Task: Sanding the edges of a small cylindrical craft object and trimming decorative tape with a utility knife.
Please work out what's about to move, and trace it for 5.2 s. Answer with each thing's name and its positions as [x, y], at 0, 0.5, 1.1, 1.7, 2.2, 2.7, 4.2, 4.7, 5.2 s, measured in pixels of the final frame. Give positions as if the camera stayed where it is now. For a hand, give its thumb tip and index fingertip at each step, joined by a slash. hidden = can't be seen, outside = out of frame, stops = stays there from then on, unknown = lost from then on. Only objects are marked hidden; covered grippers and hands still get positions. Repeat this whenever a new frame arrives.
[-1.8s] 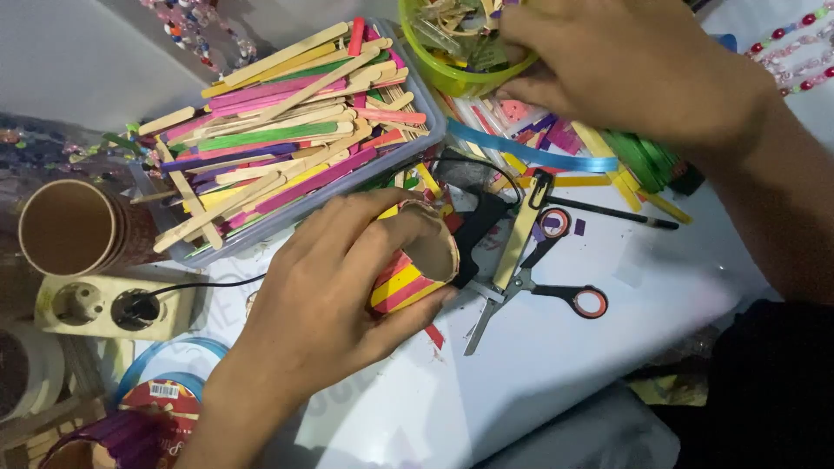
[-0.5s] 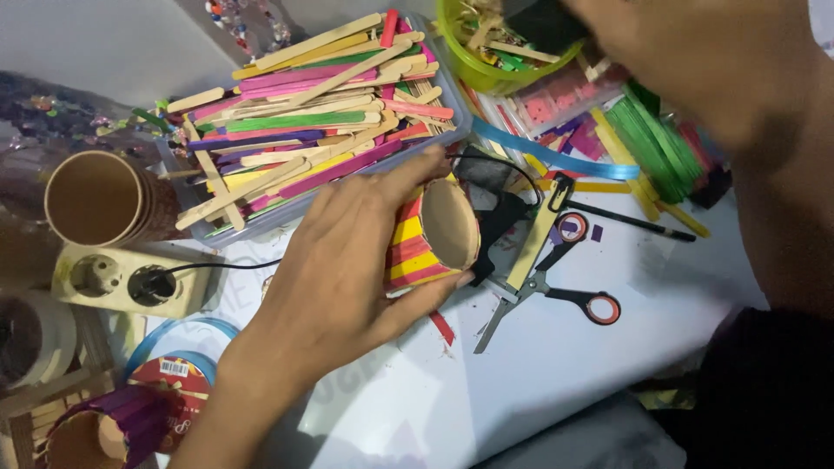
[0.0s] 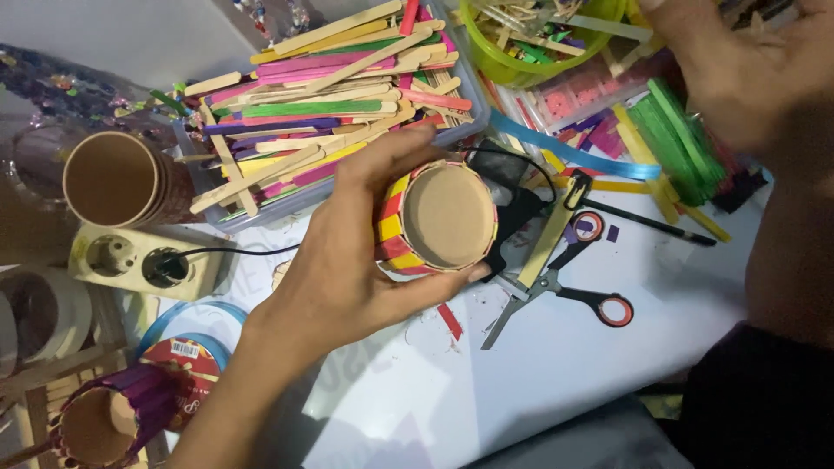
red and yellow striped craft-stick cup: [437, 218] [445, 223] [447, 257] [460, 271] [458, 254] [462, 262] [362, 215] [438, 258] [574, 167]
black sandpaper with green backing: [605, 37] [652, 73] [481, 247] [506, 217] [503, 202] [538, 168] [455, 342] [455, 342] [496, 320]
left hand: [478, 279]/[430, 150] [485, 284]/[437, 140] [495, 287]/[455, 207] [494, 337]/[452, 217] [481, 312]/[450, 193] [481, 327]/[445, 191] [303, 138]/[307, 180] [373, 183]/[378, 223] [499, 321]/[483, 292]

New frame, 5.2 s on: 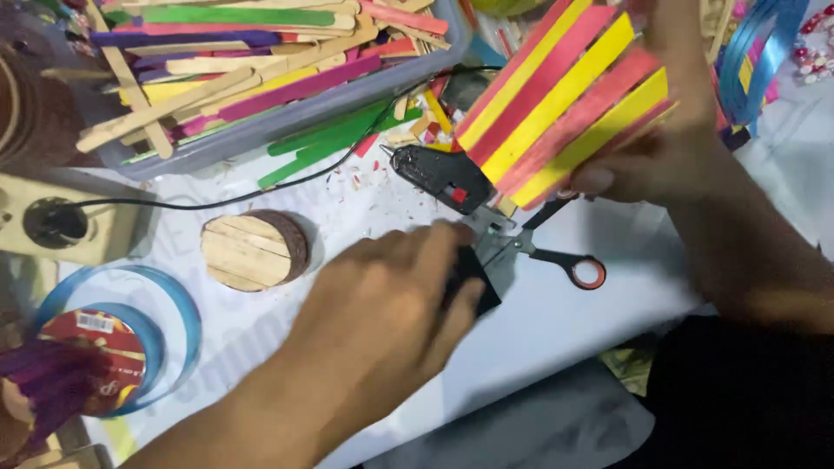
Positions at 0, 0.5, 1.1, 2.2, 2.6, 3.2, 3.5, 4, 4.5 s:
red and yellow striped craft-stick cup: [567, 104] [520, 195] [440, 268] [429, 263] [422, 263] [440, 258] [429, 248] [420, 250] [497, 176]
black sandpaper with green backing: [469, 284] [436, 246] [393, 288] [380, 285] [376, 294] [388, 284] [385, 286] [385, 285] [402, 263]
left hand: [472, 285]/[454, 253] [431, 281]/[414, 231] [369, 267]/[376, 244] [345, 249]/[359, 259] [358, 248]/[371, 250] [365, 257]/[366, 250] [361, 260]/[350, 244] [369, 269]/[343, 247] [366, 276]/[353, 256]
right hand: [576, 181]/[605, 37] [532, 268]/[515, 140] [432, 295]/[397, 269] [415, 272]/[377, 260] [413, 278]/[373, 259] [432, 272]/[385, 253] [412, 264]/[381, 247] [383, 257]/[392, 263] [516, 247]/[488, 85]

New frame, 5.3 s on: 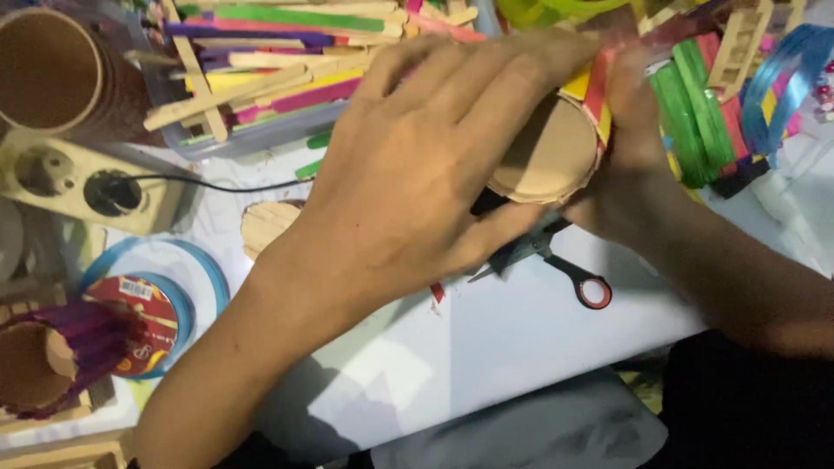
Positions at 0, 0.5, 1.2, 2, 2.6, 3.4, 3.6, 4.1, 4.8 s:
red and yellow striped craft-stick cup: [554, 130] [479, 123] [475, 105] [473, 104] [469, 116] [451, 146] [465, 132] [463, 161] [462, 137]
black sandpaper with green backing: [489, 202] [724, 29] [514, 141] [558, 93] [644, 41] [505, 155] [567, 66] [534, 154] [590, 119]
left hand: [564, 181]/[585, 49] [515, 193]/outside [539, 194]/[501, 30] [520, 170]/[487, 38] [511, 184]/[492, 43] [518, 219]/[485, 91] [498, 200]/[490, 88] [496, 239]/[487, 127] [499, 207]/[491, 65]
right hand: [648, 77]/[520, 74] [669, 57]/[787, 33] [531, 162]/[508, 164] [595, 185]/[530, 95] [615, 52]/outside [509, 186]/[503, 172] [574, 125]/[540, 98] [553, 148]/[543, 139] [700, 121]/[692, 48]

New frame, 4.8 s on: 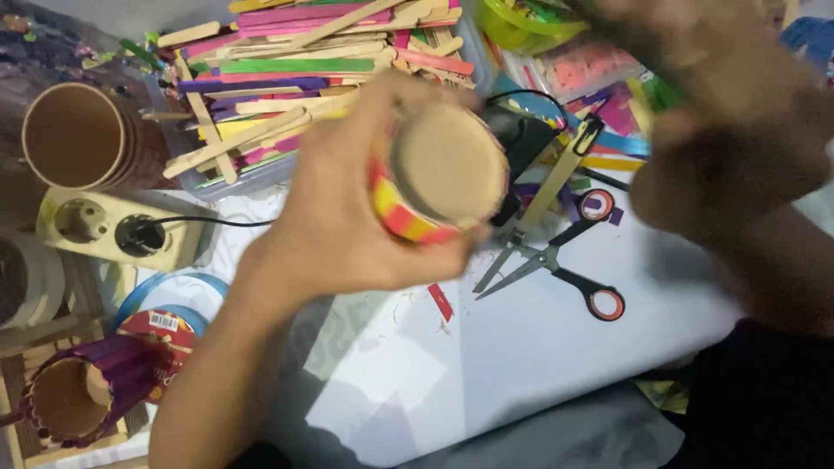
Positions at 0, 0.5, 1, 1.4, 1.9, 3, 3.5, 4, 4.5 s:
red and yellow striped craft-stick cup: [438, 172] [416, 123] [469, 160] [412, 98] [472, 154] [464, 152] [385, 87] [428, 114] [437, 131]
black sandpaper with green backing: [561, 145] [607, 112] [530, 141] [593, 119] [519, 122] [519, 132] [572, 162] [516, 144] [508, 126]
left hand: [480, 235]/[458, 105] [472, 164]/[406, 29] [505, 193]/[474, 78] [442, 146]/[361, 24] [504, 193]/[476, 75] [487, 199]/[439, 96] [445, 137]/[344, 30] [471, 173]/[411, 46] [470, 169]/[390, 68]
right hand: [670, 142]/[659, 69] [700, 130]/[618, 19] [534, 142]/[516, 98] [659, 114]/[631, 42] [526, 142]/[499, 88] [552, 150]/[516, 93] [599, 191]/[552, 127] [561, 157]/[503, 133] [543, 156]/[491, 120]

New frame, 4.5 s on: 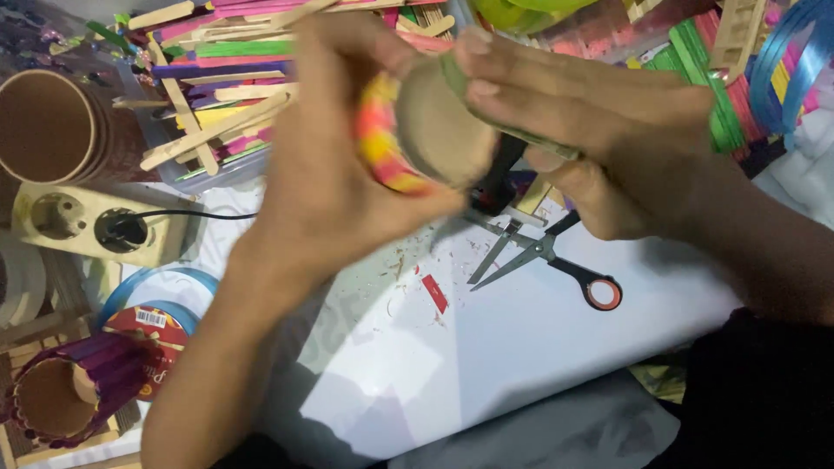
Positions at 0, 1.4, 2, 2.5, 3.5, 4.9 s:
red and yellow striped craft-stick cup: [427, 124] [437, 114] [443, 119] [409, 91] [393, 89] [424, 82]
black sandpaper with green backing: [502, 117] [576, 58] [570, 46] [555, 132] [508, 184] [609, 92]
left hand: [463, 163]/[375, 56] [461, 167]/[424, 26] [484, 169]/[428, 26] [473, 136]/[364, 20] [443, 138]/[356, 23] [475, 141]/outside
right hand: [539, 150]/[484, 111] [630, 123]/[575, 49] [616, 102]/[572, 21] [633, 133]/[581, 65] [574, 187]/[502, 150] [668, 20]/[730, 94]

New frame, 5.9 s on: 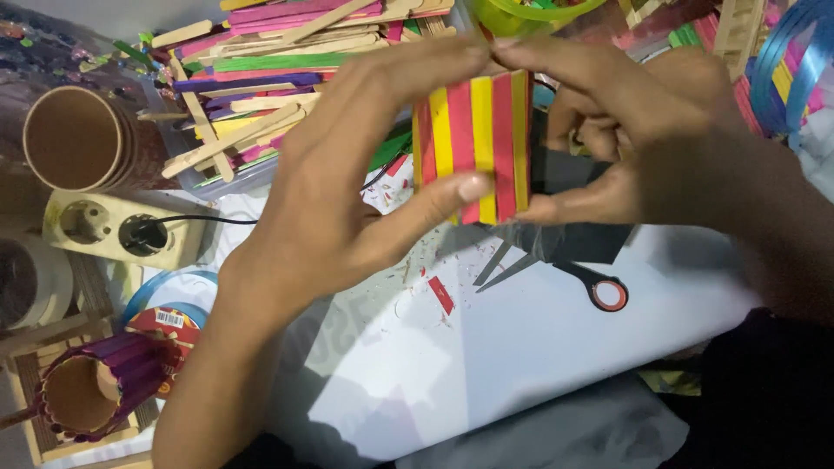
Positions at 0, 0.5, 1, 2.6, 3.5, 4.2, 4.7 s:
red and yellow striped craft-stick cup: [472, 147] [460, 143] [489, 130] [158, 343] [21, 446] [20, 427] outside
black sandpaper with green backing: [580, 208] [565, 219] [587, 189] [640, 268] [621, 268] [522, 297] [515, 297]
left hand: [487, 177]/[464, 58] [481, 218]/[457, 63] [472, 198]/[426, 35] [261, 348]/[55, 335] [96, 427]/[9, 450] [99, 398]/[16, 421] [192, 415]/[50, 447]
right hand: [514, 215]/[513, 64] [511, 230]/[506, 128] [571, 101]/[552, 85] [604, 231]/[601, 199] [581, 247]/[567, 218] [511, 318]/[489, 294] [505, 318]/[486, 294]

